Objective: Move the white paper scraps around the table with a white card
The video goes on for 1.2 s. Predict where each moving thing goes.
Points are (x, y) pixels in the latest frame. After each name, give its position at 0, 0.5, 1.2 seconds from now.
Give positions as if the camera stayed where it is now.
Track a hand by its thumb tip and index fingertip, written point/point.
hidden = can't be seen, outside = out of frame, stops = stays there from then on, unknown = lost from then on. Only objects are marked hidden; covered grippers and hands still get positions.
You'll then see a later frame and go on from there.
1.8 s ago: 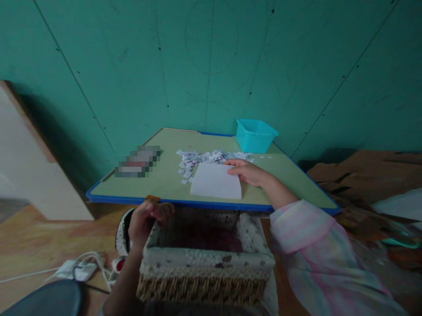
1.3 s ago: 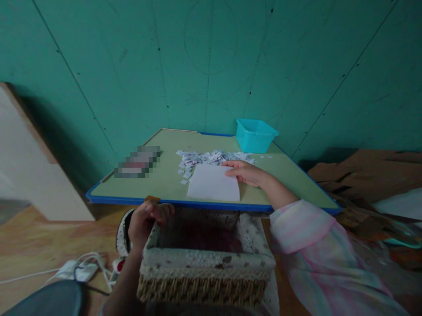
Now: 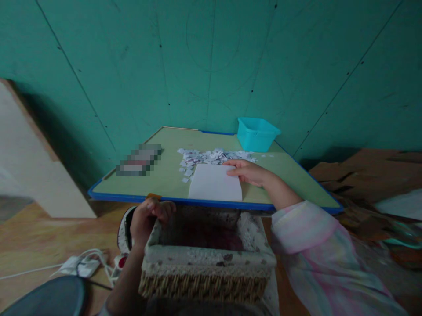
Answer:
white card: (216, 183) (227, 190) (232, 200)
right hand: (226, 175)/(220, 168) (241, 188)/(236, 179) (253, 207)/(242, 200)

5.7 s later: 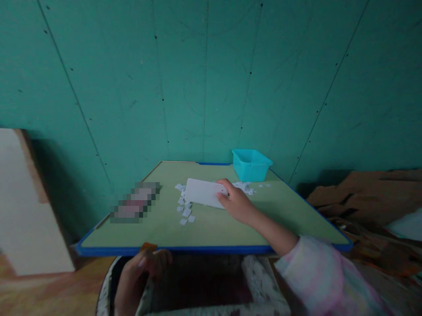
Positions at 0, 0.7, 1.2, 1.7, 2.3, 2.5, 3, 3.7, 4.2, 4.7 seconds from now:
white card: (206, 193) (209, 208) (207, 184) (198, 201) (220, 211) (238, 205) (236, 201) (228, 212) (233, 212) (221, 213)
pile of white paper scraps: (183, 200) (205, 193) (198, 198) (176, 207) (198, 193) (200, 198) (198, 195) (202, 195) (200, 195) (187, 199)
fabric-lined wicker basket: (208, 288) (205, 295) (205, 294) (202, 302) (206, 308) (205, 311) (206, 304) (206, 304) outside outside
left hand: (145, 255)/(151, 276) (146, 255)/(153, 279) (145, 257)/(153, 281) (147, 257)/(152, 281) (147, 257)/(151, 282) (147, 257)/(151, 280) (145, 261)/(150, 283) (145, 262)/(151, 280) (133, 279)/(147, 293) (122, 287)/(139, 301)
right hand: (218, 194)/(214, 186) (224, 209)/(218, 203) (219, 185)/(215, 178) (211, 200)/(206, 193) (235, 211)/(230, 204) (250, 205)/(246, 198) (249, 201)/(244, 194) (243, 211)/(238, 209) (245, 212)/(242, 203) (233, 212)/(232, 202)

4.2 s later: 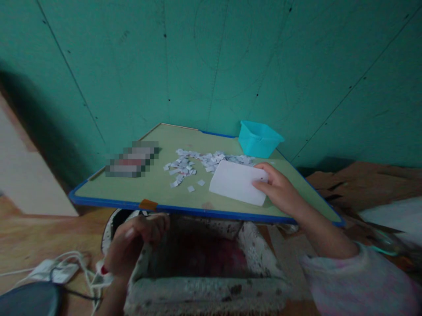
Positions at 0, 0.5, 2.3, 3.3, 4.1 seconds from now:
white card: (238, 183) (227, 181) (206, 181) (203, 170) (221, 170)
pile of white paper scraps: (204, 162) (191, 163) (181, 162) (175, 164) (186, 164)
fabric-lined wicker basket: (206, 269) (205, 272) (183, 271) stops
left hand: (133, 230)/(149, 244) (122, 237)/(141, 250) (96, 246)/(120, 255) (96, 246)/(118, 258) (99, 246)/(122, 255)
right hand: (252, 183)/(249, 174) (241, 182)/(239, 173) (221, 179)/(219, 172) (217, 168)/(212, 161) (234, 169)/(231, 162)

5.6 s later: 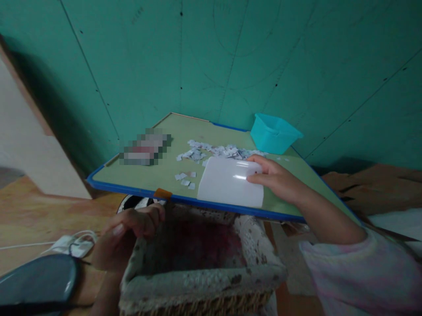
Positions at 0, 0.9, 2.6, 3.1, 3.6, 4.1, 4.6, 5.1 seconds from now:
white card: (231, 182) (252, 177) (248, 192) (221, 174) (237, 171) (238, 178) (262, 178) (266, 171)
pile of white paper scraps: (212, 153) (210, 156) (221, 158) (199, 150) (199, 153) (212, 153) (216, 157) (216, 157)
fabric-lined wicker basket: (201, 262) (199, 262) hidden (211, 266) (206, 266) (202, 264) (204, 264) (206, 266)
right hand: (246, 178)/(242, 169) (267, 175)/(266, 168) (264, 190)/(263, 184) (239, 176)/(234, 166) (252, 172)/(249, 162) (254, 178)/(251, 169) (278, 180)/(276, 170) (281, 174)/(281, 167)

